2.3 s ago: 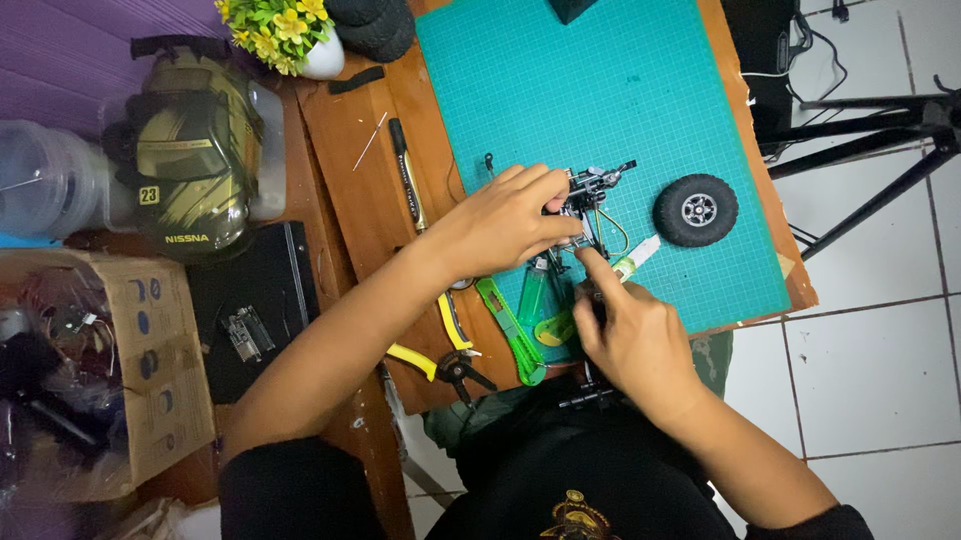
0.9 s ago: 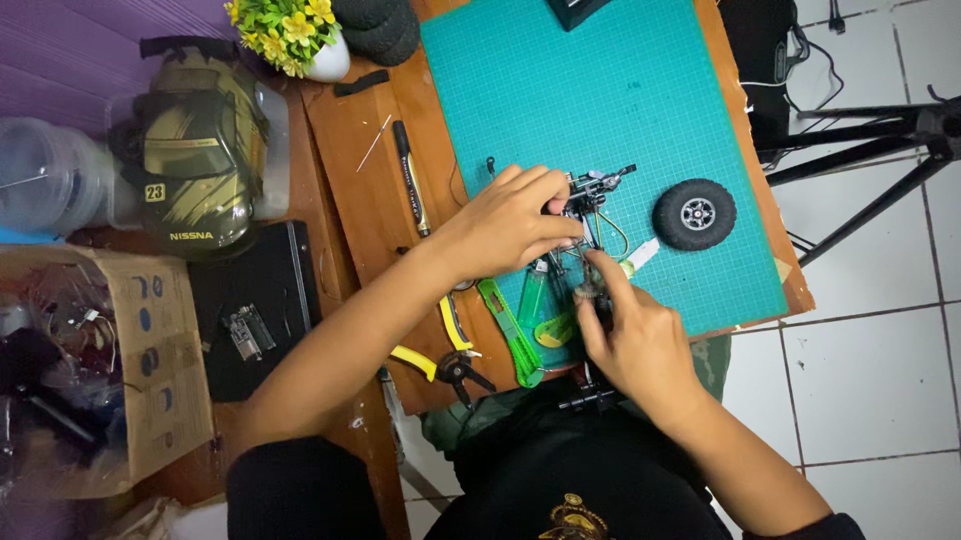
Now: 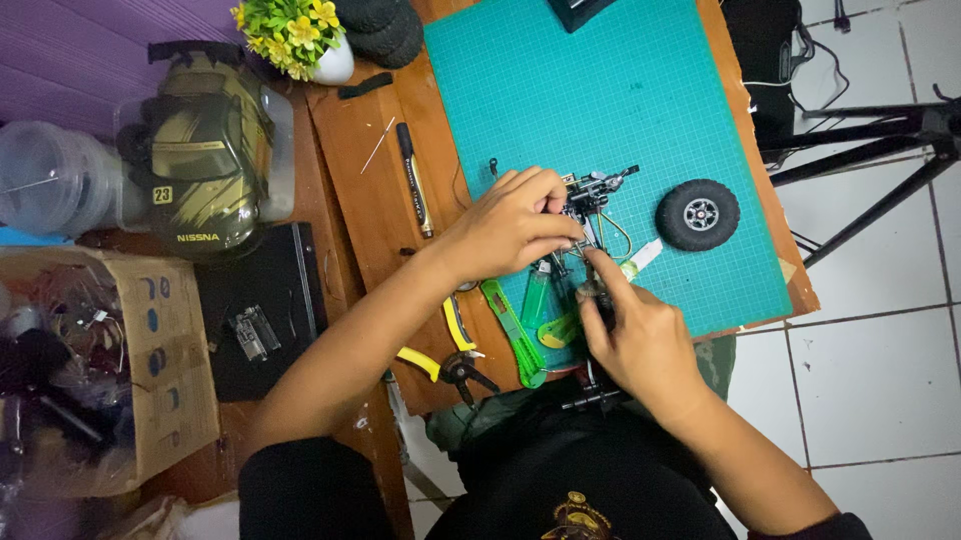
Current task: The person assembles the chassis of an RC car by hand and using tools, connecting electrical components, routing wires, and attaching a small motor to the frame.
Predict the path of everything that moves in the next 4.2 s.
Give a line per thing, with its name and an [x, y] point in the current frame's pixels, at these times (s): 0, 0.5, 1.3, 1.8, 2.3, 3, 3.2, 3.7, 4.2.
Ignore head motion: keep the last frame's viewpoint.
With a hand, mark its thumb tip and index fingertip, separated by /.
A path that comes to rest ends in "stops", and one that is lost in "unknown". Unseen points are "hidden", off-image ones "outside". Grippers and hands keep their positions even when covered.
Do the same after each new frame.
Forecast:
black RC car chassis with red springs: [578, 278] [579, 278] [576, 270] [578, 282] [581, 279] [580, 281] [586, 279] [584, 286] [597, 307]
left hand: [563, 255]/[573, 238] [563, 255]/[574, 239] [555, 297]/[545, 274] [579, 340]/[564, 300] [586, 322]/[575, 314] [593, 314]/[579, 318] [594, 313]/[576, 318] [590, 320]/[586, 317] [592, 353]/[590, 331]
right hand: [582, 297]/[589, 249] [583, 298]/[588, 248] [577, 295]/[603, 275] [577, 297]/[604, 285] [577, 295]/[600, 284] [595, 291]/[603, 274] [630, 285]/[635, 272] [608, 303]/[606, 285] [619, 330]/[617, 300]

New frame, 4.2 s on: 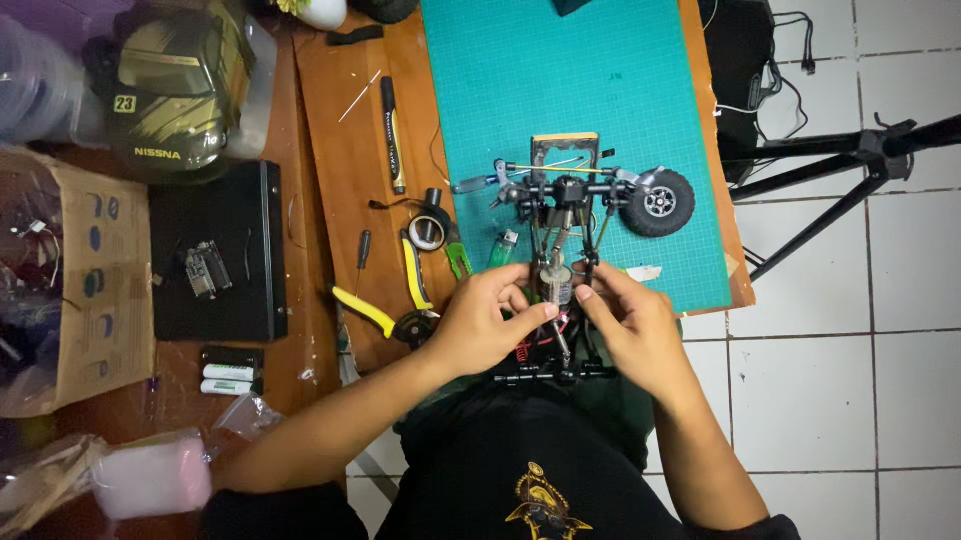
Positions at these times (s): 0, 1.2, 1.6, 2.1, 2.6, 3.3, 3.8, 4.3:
black RC car chassis with red springs: [560, 270] [562, 314] [558, 320] [565, 324] [569, 367] [562, 327] [549, 302] [546, 318]
left hand: [552, 312]/[552, 293] [549, 361]/[538, 335] [550, 364]/[549, 334] [550, 361]/[552, 331] [530, 382]/[543, 336] [538, 364]/[540, 331] [531, 345]/[537, 322] [530, 368]/[534, 342]
right hand: [579, 293]/[579, 268] [571, 352]/[585, 319] [575, 356]/[585, 321] [582, 355]/[592, 324] [589, 392]/[599, 370] [575, 347]/[587, 332] [567, 336]/[571, 304] [564, 355]/[562, 320]

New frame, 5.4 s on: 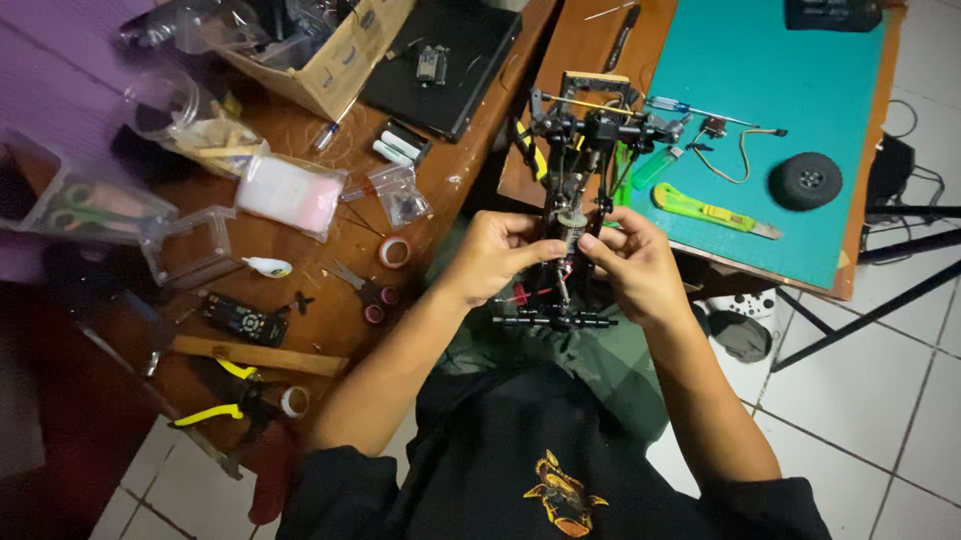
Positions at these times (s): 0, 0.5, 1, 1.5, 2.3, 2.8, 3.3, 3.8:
black RC car chassis with red springs: [575, 210] [545, 214] [531, 213] [482, 229] [492, 226] [504, 215] [511, 213] [520, 208]
left hand: [560, 250]/[564, 237] [534, 249]/[541, 235] [524, 256]/[532, 239] [508, 271]/[498, 232] [506, 262]/[501, 238] [513, 245]/[515, 225] [515, 244]/[518, 223] [515, 237]/[521, 216]
right hand: [586, 239]/[589, 218] [560, 239]/[561, 224] [554, 244]/[551, 224] [540, 255]/[539, 221] [544, 228]/[546, 228] [552, 232]/[551, 234] [560, 232]/[547, 212] [563, 234]/[552, 212]

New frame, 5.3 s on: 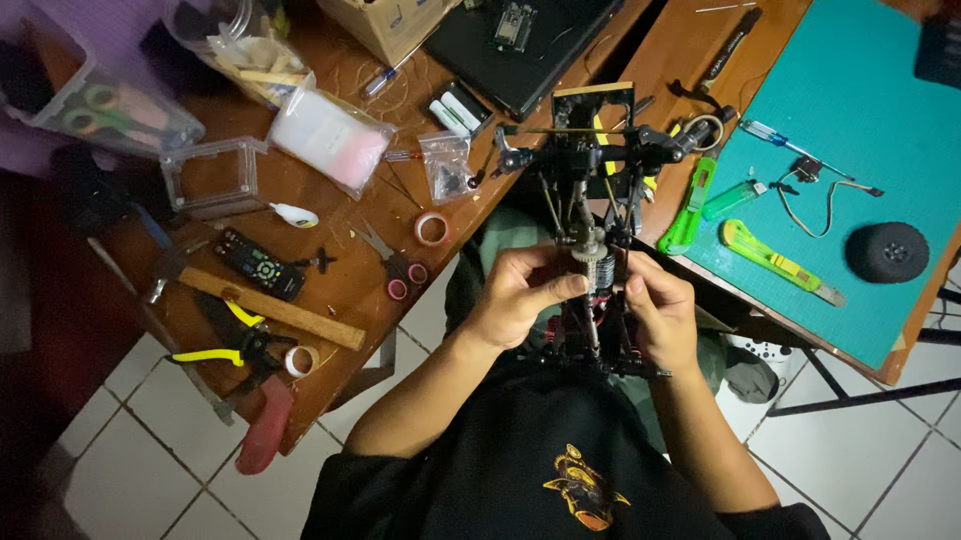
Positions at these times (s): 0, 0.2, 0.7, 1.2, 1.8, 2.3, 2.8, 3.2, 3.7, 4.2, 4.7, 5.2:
black RC car chassis with red springs: [595, 240] [593, 240] [589, 243] [584, 252] [570, 258] [594, 285] [640, 305] [643, 306] [640, 307] [635, 308] [629, 306] [621, 298]
left hand: [583, 285]/[593, 259] [583, 287]/[593, 261] [583, 289]/[593, 265] [575, 296]/[585, 270] [568, 313]/[577, 279] [581, 323]/[593, 302] [619, 328]/[638, 318] [620, 329]/[638, 319] [616, 329]/[633, 319] [611, 328]/[630, 316] [611, 327]/[628, 317] [603, 321]/[619, 307]
right hand: [627, 280]/[611, 254] [627, 280]/[611, 254] [628, 285]/[620, 257] [622, 295]/[620, 267] [619, 320]/[623, 289] [623, 332]/[623, 307] [649, 354]/[651, 331] [662, 349]/[663, 318] [650, 333]/[634, 297] [668, 314]/[644, 297] [637, 311]/[637, 302] [627, 299]/[618, 292]

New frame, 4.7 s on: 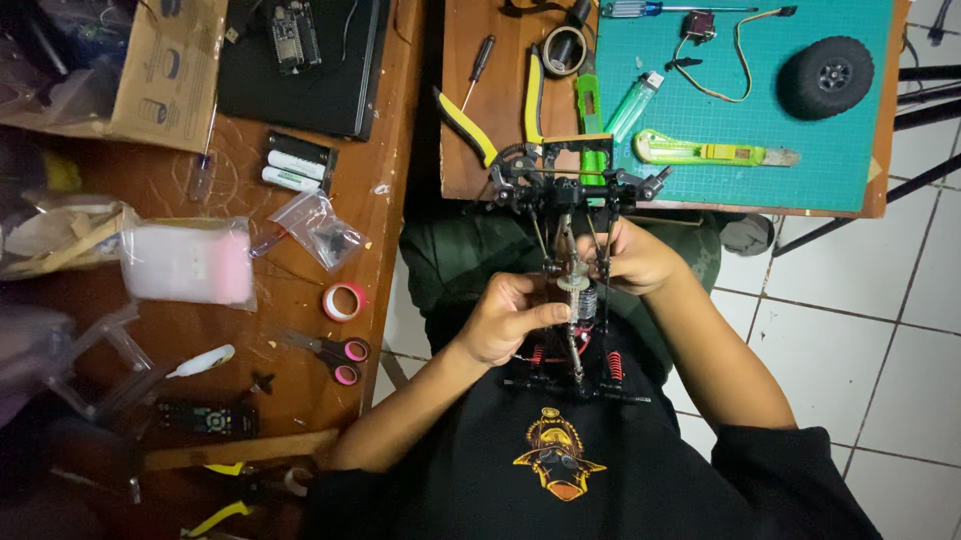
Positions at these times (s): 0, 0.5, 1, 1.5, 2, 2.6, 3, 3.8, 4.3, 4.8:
black RC car chassis with red springs: [578, 274] [566, 272] [556, 287] [556, 296] stops
left hand: [567, 314]/[580, 293] [558, 309]/[568, 284] [549, 321]/[557, 281] [548, 329]/[553, 293] [554, 334]/[561, 303] [556, 335]/[563, 306] [554, 331]/[561, 306] [554, 329]/[558, 314] [554, 329]/[561, 294] [556, 333]/[562, 314]
right hand: [590, 271]/[588, 258] [573, 268]/[561, 263] [579, 282]/[559, 280] [586, 292]/[577, 288] [581, 298]/[563, 285] [578, 303]/[565, 285] [580, 298]/[559, 278] [577, 301]/[554, 282] [578, 299]/[556, 282] [580, 292]/[566, 287]

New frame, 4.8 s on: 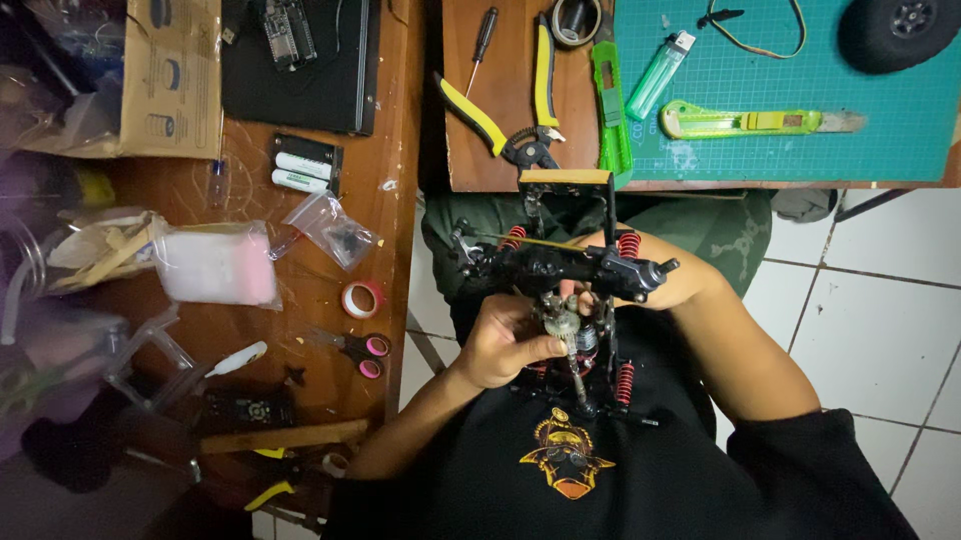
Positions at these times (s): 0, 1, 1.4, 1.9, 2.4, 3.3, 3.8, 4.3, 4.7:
left hand: [564, 348]/[572, 325] [563, 337]/[575, 314] [562, 333]/[572, 315] [564, 331]/[575, 310] [563, 335]/[577, 311] [556, 338]/[574, 303] [555, 338]/[571, 303] [549, 351]/[562, 315] [550, 351]/[563, 317]
right hand: [587, 309]/[574, 298] [599, 295]/[578, 270] [594, 288]/[578, 269] [616, 275]/[584, 259] [596, 357]/[573, 282] [594, 356]/[575, 293] [592, 356]/[584, 300] [591, 370]/[590, 301] [596, 373]/[588, 305]

